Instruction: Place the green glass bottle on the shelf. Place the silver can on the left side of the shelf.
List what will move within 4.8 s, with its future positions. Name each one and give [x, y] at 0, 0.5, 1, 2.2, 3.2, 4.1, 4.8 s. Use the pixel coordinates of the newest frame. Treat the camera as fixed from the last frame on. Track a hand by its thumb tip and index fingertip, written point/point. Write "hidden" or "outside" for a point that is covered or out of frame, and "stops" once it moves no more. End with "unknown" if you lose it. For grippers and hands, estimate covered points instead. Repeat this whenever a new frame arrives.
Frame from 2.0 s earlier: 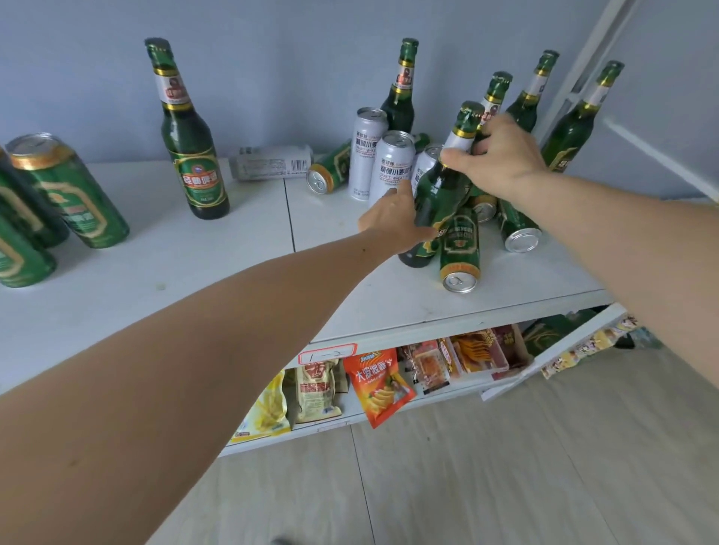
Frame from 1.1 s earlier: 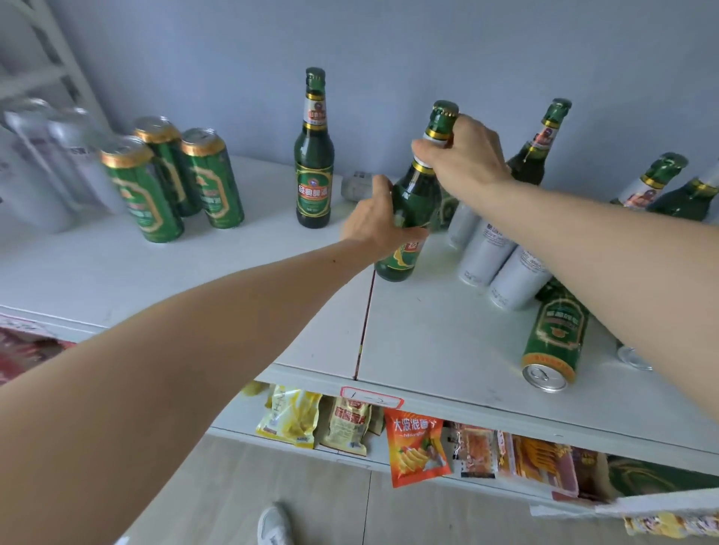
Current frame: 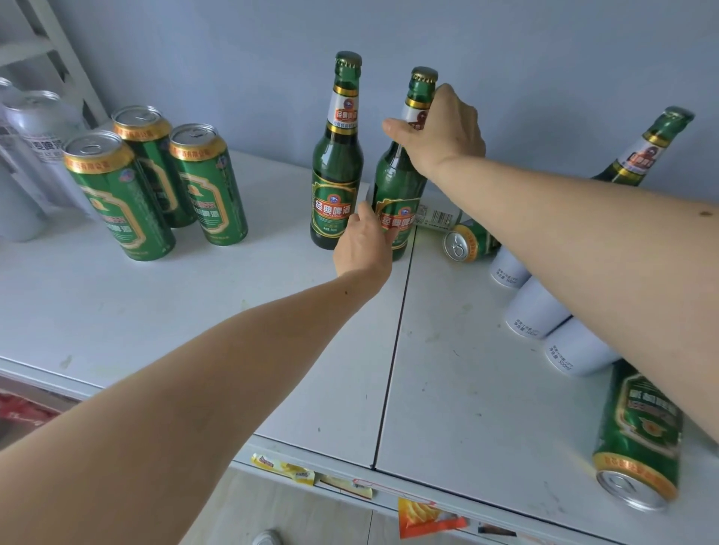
tall silver can: [541, 303] [541, 303] [580, 293] [358, 275] outside [25, 191] [36, 199]
left hand: [392, 224]/[369, 215] [402, 242]/[380, 233] [545, 320]/[508, 267] [371, 310]/[332, 268] outside outside [139, 172]/[171, 139]
right hand: [387, 115]/[422, 105] [460, 157]/[487, 139] [588, 258]/[610, 214] [331, 267]/[368, 225] outside outside/[0, 138] [200, 207]/[242, 186]

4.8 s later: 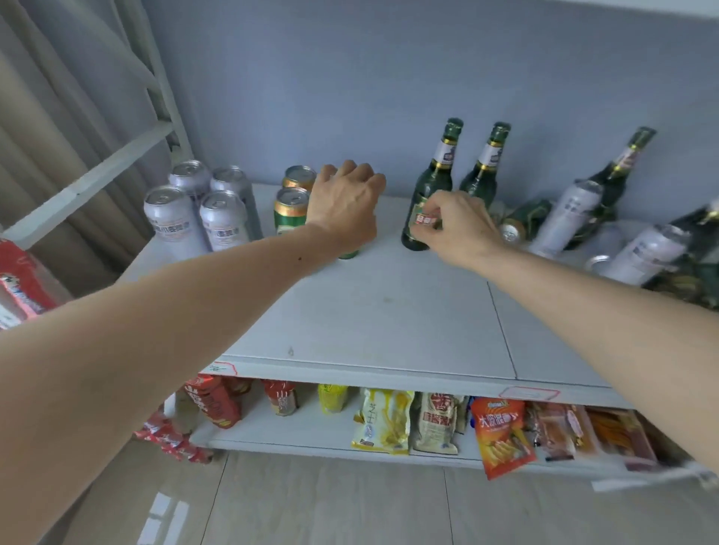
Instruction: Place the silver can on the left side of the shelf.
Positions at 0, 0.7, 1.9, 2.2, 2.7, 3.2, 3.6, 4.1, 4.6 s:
tall silver can: [643, 257] [646, 264] [606, 258] [530, 260] [296, 268] [160, 258] [159, 259] [162, 261] [161, 265]
left hand: [363, 210]/[374, 188] [601, 277]/[598, 250] [616, 288]/[582, 255] [543, 290]/[506, 255] [312, 298]/[273, 271] [184, 292]/[145, 266] [182, 288]/[146, 264] [180, 295]/[141, 288] [349, 308]/[323, 304]
right hand: [412, 225]/[425, 209] [673, 258]/[681, 228] [625, 248]/[625, 231] [545, 251]/[545, 228] [280, 263]/[295, 239] [131, 254]/[154, 233] [127, 255]/[150, 227] [175, 253]/[188, 222] [386, 287]/[390, 257]

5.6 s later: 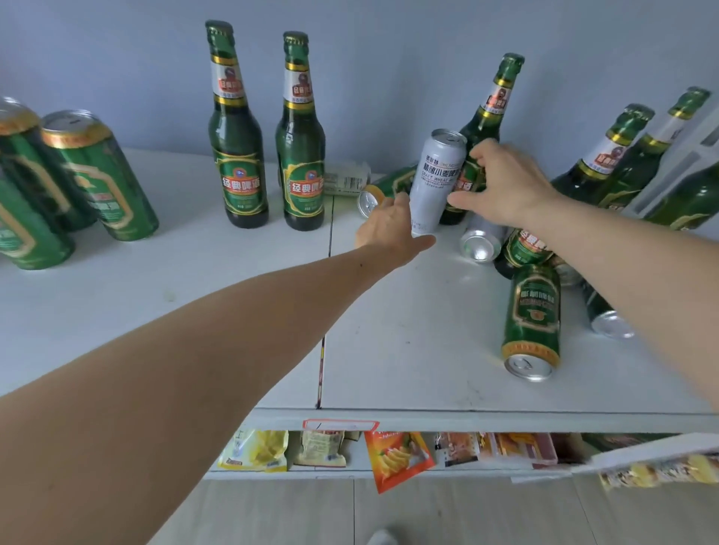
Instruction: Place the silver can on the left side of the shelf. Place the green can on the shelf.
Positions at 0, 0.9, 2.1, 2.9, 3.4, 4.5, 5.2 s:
tall silver can: [435, 182] [432, 192] outside outside outside outside outside
left hand: [432, 236]/[405, 204] [449, 211]/[412, 182] outside outside outside [192, 271]/[157, 253] [326, 231]/[298, 210]
right hand: [448, 197]/[471, 157] [424, 172]/[441, 153] outside outside outside [226, 258]/[256, 189] [370, 234]/[393, 189]

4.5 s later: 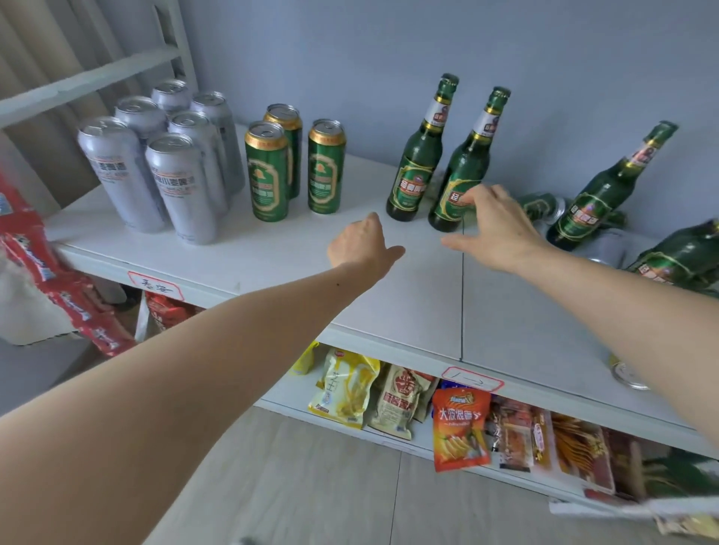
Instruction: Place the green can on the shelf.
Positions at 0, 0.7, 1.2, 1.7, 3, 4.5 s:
green can with gold rim: [537, 208] [537, 208] [523, 221] [525, 214] [426, 218] [304, 182]
left hand: [399, 243]/[372, 227] [481, 235]/[460, 215] [505, 241]/[488, 216] [504, 245]/[483, 224] [436, 249]/[412, 221] [325, 218]/[309, 221]
right hand: [439, 239]/[464, 197] [519, 244]/[542, 213] [508, 249]/[503, 209] [511, 232]/[510, 204] [417, 189]/[427, 181] [337, 150]/[371, 174]

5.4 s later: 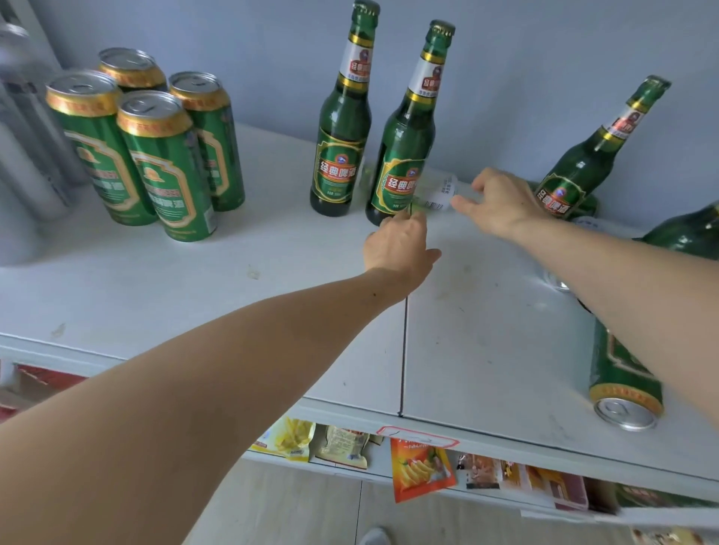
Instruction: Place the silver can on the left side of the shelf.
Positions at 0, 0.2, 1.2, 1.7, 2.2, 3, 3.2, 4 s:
tall silver can: [435, 190] [436, 187] [463, 212] [491, 224] [479, 265] [75, 226] outside outside
left hand: [437, 245]/[416, 225] [441, 240]/[422, 221] [459, 212]/[433, 225] [513, 231]/[483, 230] [497, 292]/[479, 248] [136, 271]/[113, 209] outside outside
right hand: [451, 197]/[473, 191] [435, 204]/[452, 158] [466, 221]/[468, 227] [496, 272]/[502, 270] [479, 204]/[496, 193] outside/[62, 156] outside outside

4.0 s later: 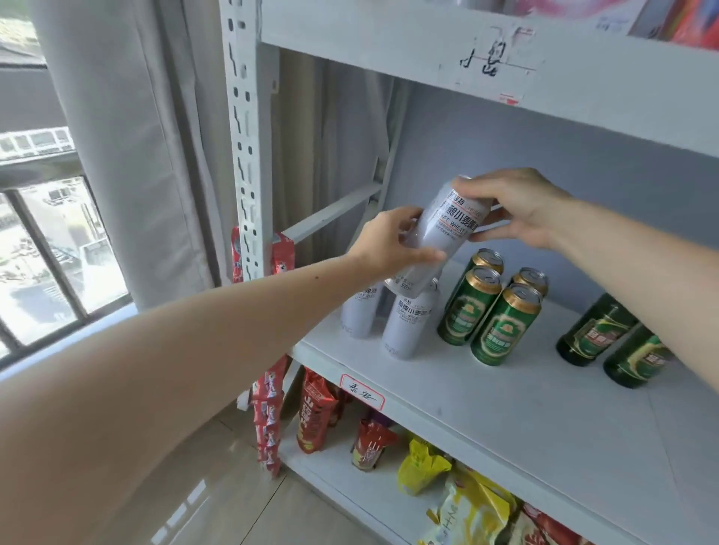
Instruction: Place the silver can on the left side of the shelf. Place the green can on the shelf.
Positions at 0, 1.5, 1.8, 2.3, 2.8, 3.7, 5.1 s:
tall silver can: [439, 236] [407, 212] [412, 214] stops
left hand: [447, 257]/[430, 217] [408, 225]/[393, 215] [409, 226]/[388, 212] [411, 216]/[392, 197] [507, 242]/[503, 227] outside outside
right hand: [448, 187]/[455, 194] [394, 210]/[409, 210] [395, 215]/[413, 217] [437, 199]/[457, 198] [546, 252]/[563, 244] outside outside

